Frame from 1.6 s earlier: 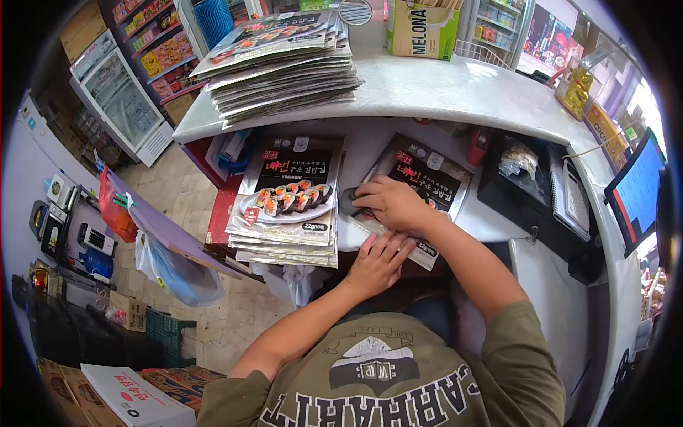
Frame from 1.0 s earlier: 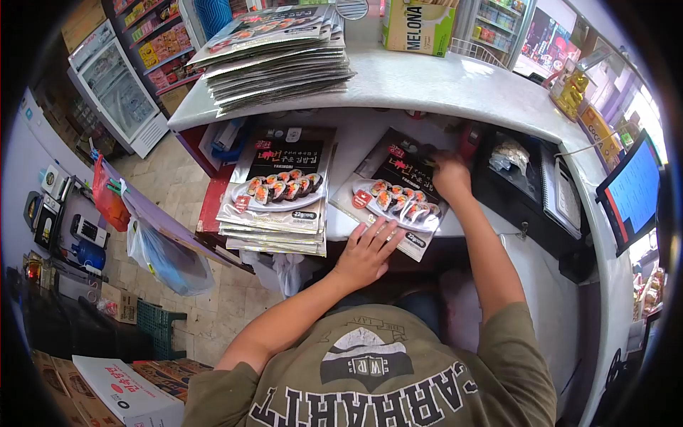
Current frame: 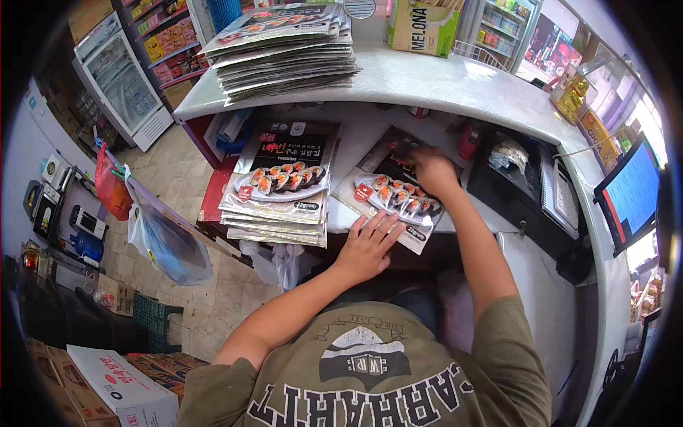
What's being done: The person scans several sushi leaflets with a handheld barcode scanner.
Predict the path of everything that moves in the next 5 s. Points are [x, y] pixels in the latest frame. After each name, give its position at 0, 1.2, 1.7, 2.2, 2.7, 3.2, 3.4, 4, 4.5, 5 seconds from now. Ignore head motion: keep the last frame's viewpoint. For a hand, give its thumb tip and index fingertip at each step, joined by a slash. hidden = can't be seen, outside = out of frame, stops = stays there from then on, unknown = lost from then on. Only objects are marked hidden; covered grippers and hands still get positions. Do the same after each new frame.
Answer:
grey and yellow wiping cloth: [409, 158] [457, 195] [467, 206] [468, 205] [468, 206] [468, 205] [468, 205] [471, 202] [435, 197] [404, 142]
sushi-print seaweed packet: hidden [400, 185] [411, 199] outside [276, 19] [271, 23] stops
sushi-print seaweed packet: [282, 171] [282, 171] [282, 171] [282, 171] [282, 171] [282, 171] [285, 169] [294, 176] [397, 190] [396, 188]
right hand: [417, 165]/[409, 154] [472, 205]/[464, 195] [480, 219]/[473, 208] [480, 222]/[472, 209] [480, 221]/[473, 210] [479, 219]/[472, 209] [480, 222]/[473, 209] [479, 216]/[474, 204] [442, 214]/[439, 199] [407, 156]/[402, 146]

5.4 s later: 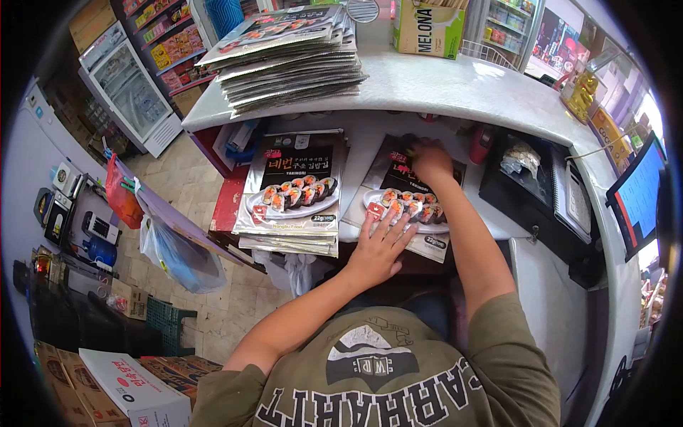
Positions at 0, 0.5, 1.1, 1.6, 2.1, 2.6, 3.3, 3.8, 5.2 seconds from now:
grey and yellow wiping cloth: [413, 147] [399, 204] [390, 199] [434, 200] [420, 176] [406, 155] [452, 235] [487, 219] [484, 217]
sushi-print seaweed packet: [406, 195] [408, 190] [406, 190] [406, 194] [406, 194] [407, 194] [411, 194] [450, 225] [271, 32]
left hand: [398, 263]/[415, 227] [396, 262]/[415, 228] [399, 261]/[417, 225] [401, 263]/[419, 226] [398, 265]/[416, 226] [396, 265]/[415, 227] [394, 260]/[415, 226] [423, 236]/[451, 214] [304, 254]/[300, 208]
right hand: [417, 159]/[411, 148] [420, 217]/[406, 208] [411, 211]/[397, 202] [449, 215]/[436, 204] [434, 187]/[424, 178] [406, 178]/[396, 170] [474, 248]/[459, 238] [501, 233]/[492, 222] [499, 231]/[490, 220]

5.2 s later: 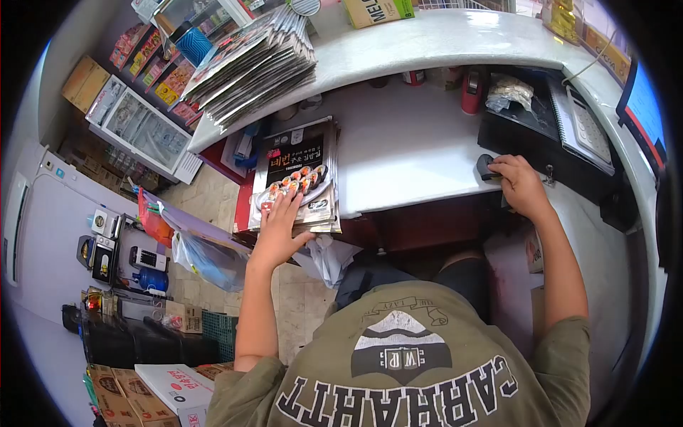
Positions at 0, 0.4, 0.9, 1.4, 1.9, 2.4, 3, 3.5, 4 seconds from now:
grey and yellow wiping cloth: [487, 167] [487, 166] [490, 141] [420, 122] [376, 141] [404, 160] [398, 167] [413, 135] [420, 202]
sushi-print seaweed packet: [295, 176] [292, 171] [419, 163] [414, 162] stops
left hand: [312, 237]/[300, 195] [273, 210]/[272, 193] [419, 221]/[429, 197] [415, 229]/[424, 195] [414, 232]/[426, 197] [415, 232]/[426, 198] [413, 232]/[427, 197] [410, 232]/[426, 200] [412, 230]/[412, 191]
right hand: [506, 178]/[493, 168] [506, 178]/[493, 168] [499, 155]/[493, 138] [426, 132]/[417, 122] [395, 150]/[383, 144] [423, 166]/[410, 161] [421, 164]/[406, 160] [430, 142]/[419, 136] [444, 201]/[427, 199]

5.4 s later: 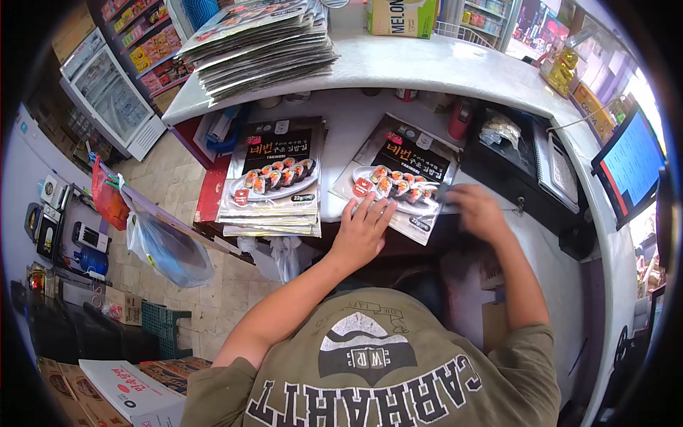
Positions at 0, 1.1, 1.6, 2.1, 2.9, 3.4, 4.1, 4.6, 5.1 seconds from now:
grey and yellow wiping cloth: [445, 196] [480, 193] [479, 193] [479, 192] [379, 177] [355, 139] [410, 127] [384, 186] [424, 178]
sushi-print seaweed packet: [399, 176] [253, 16] [243, 22] stops
sushi-print seaweed packet: [274, 171] [274, 171] [274, 171] [277, 172] [388, 167] stops
left hand: [381, 239]/[393, 206] [238, 29]/[240, 14] [300, 213]/[287, 157] [288, 218]/[288, 209] [385, 234]/[388, 206] [381, 238]/[393, 206] stops
right hand: [463, 203]/[452, 196] [492, 207]/[484, 195] [493, 207]/[484, 195] [494, 208]/[484, 195] [402, 194]/[387, 179] [371, 152]/[361, 146] [415, 136]/[407, 125] [408, 192]/[395, 187] [439, 191]/[429, 185]

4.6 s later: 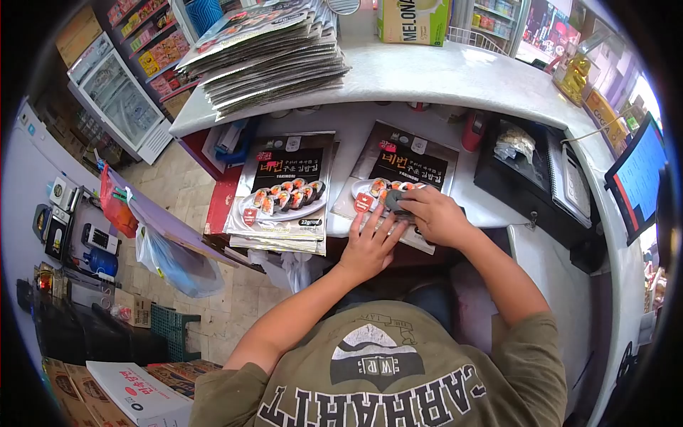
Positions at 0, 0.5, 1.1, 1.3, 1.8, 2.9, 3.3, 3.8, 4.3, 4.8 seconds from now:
grey and yellow wiping cloth: [396, 202] [437, 193] [413, 167] [402, 179] [419, 166] [482, 212] [479, 210] stops
sushi-print seaweed packet: [399, 183] [398, 185] [399, 184] [398, 183] [398, 186] [410, 200] outside [258, 23] [253, 28] [253, 28]
sushi-print seaweed packet: [284, 188] [284, 188] [284, 188] [284, 188] [284, 188] [284, 188] [284, 188] [284, 188] [284, 188] [303, 191]
left hand: [389, 251]/[406, 221] [391, 255]/[406, 224] [390, 255]/[405, 222] [390, 254]/[405, 222] [391, 255]/[406, 223] [391, 244]/[410, 222] [82, 90]/[60, 76] [252, 33]/[254, 23] [313, 250]/[301, 201] [300, 238]/[322, 213]
right hand: [420, 208]/[407, 202] [452, 206]/[442, 200] [426, 174]/[418, 168] [417, 186]/[408, 178] [431, 172]/[424, 167] [496, 226]/[485, 214] [492, 226]/[483, 212] [492, 225]/[482, 212] stops

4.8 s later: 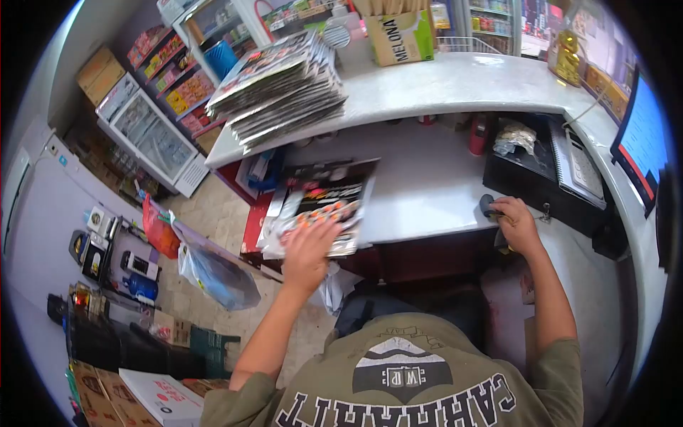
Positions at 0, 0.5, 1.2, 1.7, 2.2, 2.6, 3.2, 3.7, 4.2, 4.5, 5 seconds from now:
grey and yellow wiping cloth: [489, 206] [403, 205] [408, 154] [410, 195] [447, 203] [446, 202] [449, 221] [421, 201] [424, 174] [377, 194] [405, 168]
sushi-print seaweed packet: [323, 208] [416, 195] [416, 203] [418, 200] [418, 198] [414, 195] [413, 194] [412, 194] [414, 199] stops
left hand: [322, 248]/[338, 224] [416, 265]/[415, 230] [411, 265]/[417, 228] [409, 264]/[417, 229] [409, 262]/[417, 227] [409, 257]/[412, 218] [408, 257]/[411, 217] [408, 257]/[411, 217] [410, 259]/[412, 224] stops
right hand: [504, 218]/[494, 206] [423, 217]/[408, 206] [410, 163]/[402, 156] [425, 200]/[416, 195] [462, 208]/[452, 202] [460, 209]/[449, 202] [473, 225]/[458, 220] [440, 206]/[426, 201] [436, 179]/[426, 173] [394, 195]/[382, 194] [407, 175]/[396, 170]

